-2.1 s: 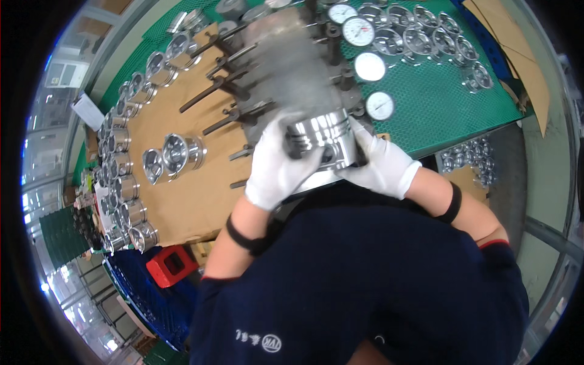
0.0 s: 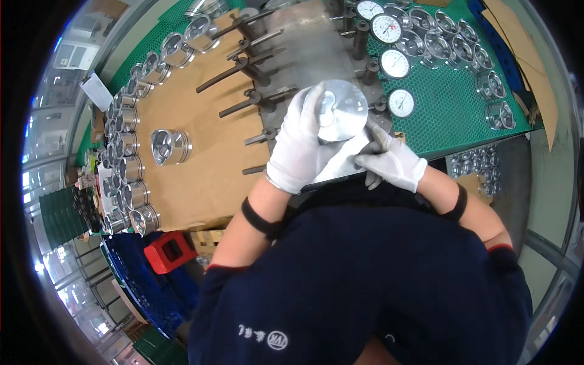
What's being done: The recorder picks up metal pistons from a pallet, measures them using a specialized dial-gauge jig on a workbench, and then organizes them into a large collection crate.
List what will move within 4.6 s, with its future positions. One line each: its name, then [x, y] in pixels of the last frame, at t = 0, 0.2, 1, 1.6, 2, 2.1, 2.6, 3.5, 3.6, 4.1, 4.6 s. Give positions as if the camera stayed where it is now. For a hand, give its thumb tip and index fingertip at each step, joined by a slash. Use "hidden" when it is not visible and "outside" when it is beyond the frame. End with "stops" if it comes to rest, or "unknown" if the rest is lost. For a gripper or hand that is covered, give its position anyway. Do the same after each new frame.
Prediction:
shiny metal piston: [340, 110] [340, 110] [460, 97] [470, 82] [476, 84] [476, 84] [476, 84] [476, 84] [476, 84] hidden hidden
shiny metal piston: [170, 147] [170, 147] [170, 147] [181, 174] [326, 164] [333, 156] [341, 124] [349, 134] [417, 147] [462, 84] hidden
left hand: [346, 141]/[322, 86] [345, 139]/[320, 84] [208, 116]/[188, 96] [178, 167]/[170, 167] [290, 161]/[306, 154] [299, 167]/[297, 144] [345, 147]/[323, 94] [339, 146]/[329, 100] [354, 176]/[367, 126] [311, 206]/[304, 194] [290, 272]/[285, 270]
right hand: [359, 161]/[365, 121] [359, 160]/[365, 122] [478, 106]/[468, 94] [476, 87]/[485, 87] [341, 191]/[334, 102] [347, 179]/[332, 105] [363, 159]/[367, 116] [368, 159]/[374, 110] [421, 149]/[414, 100] [462, 89]/[459, 87] [467, 42]/[459, 47]

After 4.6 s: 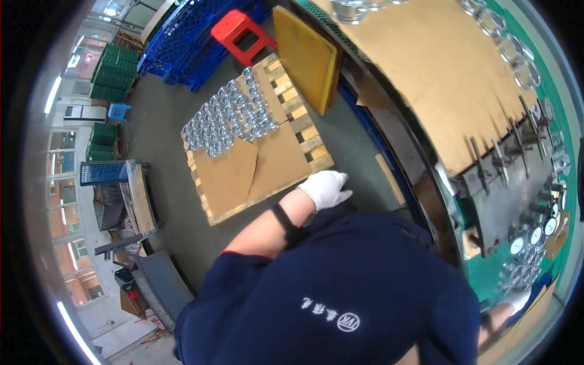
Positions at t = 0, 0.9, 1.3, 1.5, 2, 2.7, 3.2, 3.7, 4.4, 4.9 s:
small cardboard piece: [230, 171] [230, 171] [230, 171] [230, 171] [230, 171] [256, 177] [246, 175] stops
bunch of four metal pistons: hidden [264, 120] [264, 120] [264, 120] [264, 120] [273, 120] [271, 123] [273, 105] [284, 83] [268, 78]
bunch of four metal pistons: hidden hidden hidden hidden hidden hidden hidden [254, 99] [259, 103] [255, 141]
left hand: [350, 192]/[343, 183] [111, 239]/[109, 229] [166, 200]/[168, 197] [204, 190]/[209, 189] [259, 175]/[264, 177] [272, 184]/[278, 185] [242, 139]/[232, 140] [255, 111]/[250, 106] [262, 104]/[261, 101] [256, 146]/[256, 145]
right hand: [530, 284]/[525, 278] [258, 128]/[250, 127] [263, 119]/[260, 115] [266, 106]/[263, 103] [266, 109]/[262, 112] [279, 119]/[276, 124] [271, 128]/[273, 124] [279, 107]/[277, 106] [290, 87]/[288, 82] [278, 82]/[275, 74]

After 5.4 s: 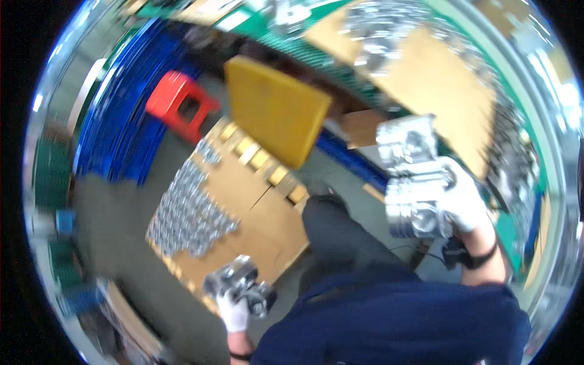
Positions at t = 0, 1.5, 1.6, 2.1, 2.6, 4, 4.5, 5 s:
bunch of four metal pistons: [412, 178] [488, 81] [476, 76] hidden hidden hidden hidden hidden
bunch of four metal pistons: [240, 286] [448, 49] stops
bunch of four metal pistons: hidden hidden hidden hidden [166, 213] [208, 159] [207, 156] [212, 157]
left hand: [243, 299]/[237, 291] [458, 56]/[457, 46] [451, 78]/[452, 66] [286, 285]/[279, 279] [271, 295]/[267, 290] [226, 217]/[224, 223] [223, 204]/[223, 218] [223, 206]/[221, 220]
right hand: [428, 199]/[430, 167] [475, 88]/[481, 81] [469, 90]/[477, 84] [447, 46]/[449, 29] [251, 214]/[235, 203] [214, 155]/[211, 163] stops

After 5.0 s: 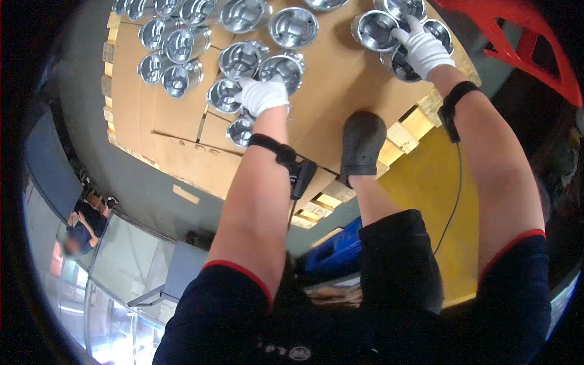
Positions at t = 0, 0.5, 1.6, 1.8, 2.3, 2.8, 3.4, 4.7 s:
bunch of four metal pistons: [403, 35] [426, 185] outside outside [372, 360] stops
bunch of four metal pistons: [255, 80] [274, 225] [171, 323] [206, 345] outside [403, 359] outside outside
left hand: [277, 77]/[241, 78] [279, 239]/[271, 212] [192, 317]/[193, 317] [220, 340]/[225, 342] outside [399, 360]/[405, 357] outside [304, 353]/[308, 350]
right hand: [410, 42]/[394, 29] [424, 182]/[436, 159] outside outside [370, 361]/[376, 355] outside outside [272, 335]/[273, 332]

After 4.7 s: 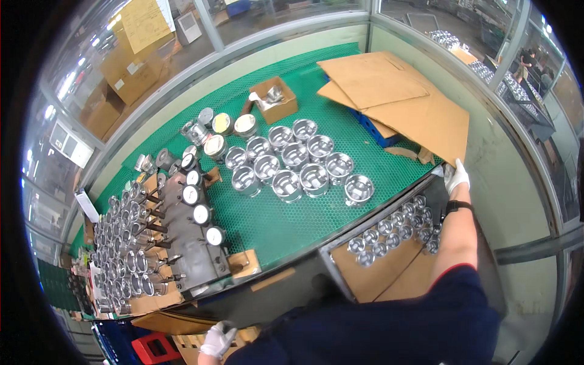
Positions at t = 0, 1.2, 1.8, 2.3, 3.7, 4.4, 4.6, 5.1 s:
large cardboard sheet: [411, 105] [78, 308] [110, 282] [106, 279] outside stops
left hand: [235, 330]/[230, 325] outside/[227, 363] outside outside outside outside unknown
right hand: [457, 157]/[453, 158] [315, 332]/[312, 289] [153, 276]/[155, 271] [144, 277]/[149, 279] outside outside outside outside

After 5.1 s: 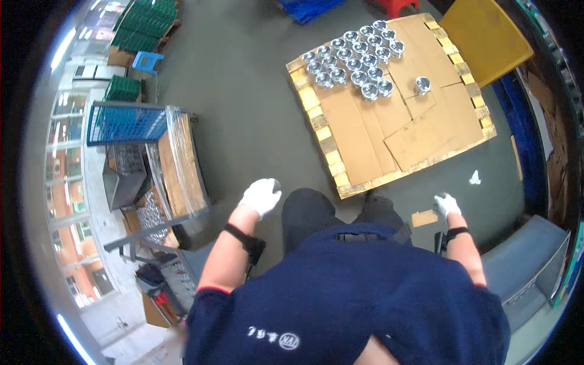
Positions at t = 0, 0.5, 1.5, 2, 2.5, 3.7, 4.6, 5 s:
bunch of four metal pistons: [372, 83] [372, 83] [375, 89] [370, 111] [368, 136] [483, 289] hidden hidden
bunch of four metal pistons: [327, 72] [327, 72] [325, 74] [329, 83] [323, 99] [478, 156] [566, 121] hidden
left hand: [279, 193]/[276, 188] [298, 78]/[298, 80] [321, 80]/[332, 69] [327, 90]/[332, 82] [319, 102]/[325, 89] [468, 165]/[473, 137] [562, 127]/[558, 109] unknown
right hand: [434, 197]/[438, 194] [393, 121]/[401, 120] [367, 89]/[379, 86] [367, 114]/[368, 110] [365, 141]/[375, 128] [475, 295]/[481, 294] unknown

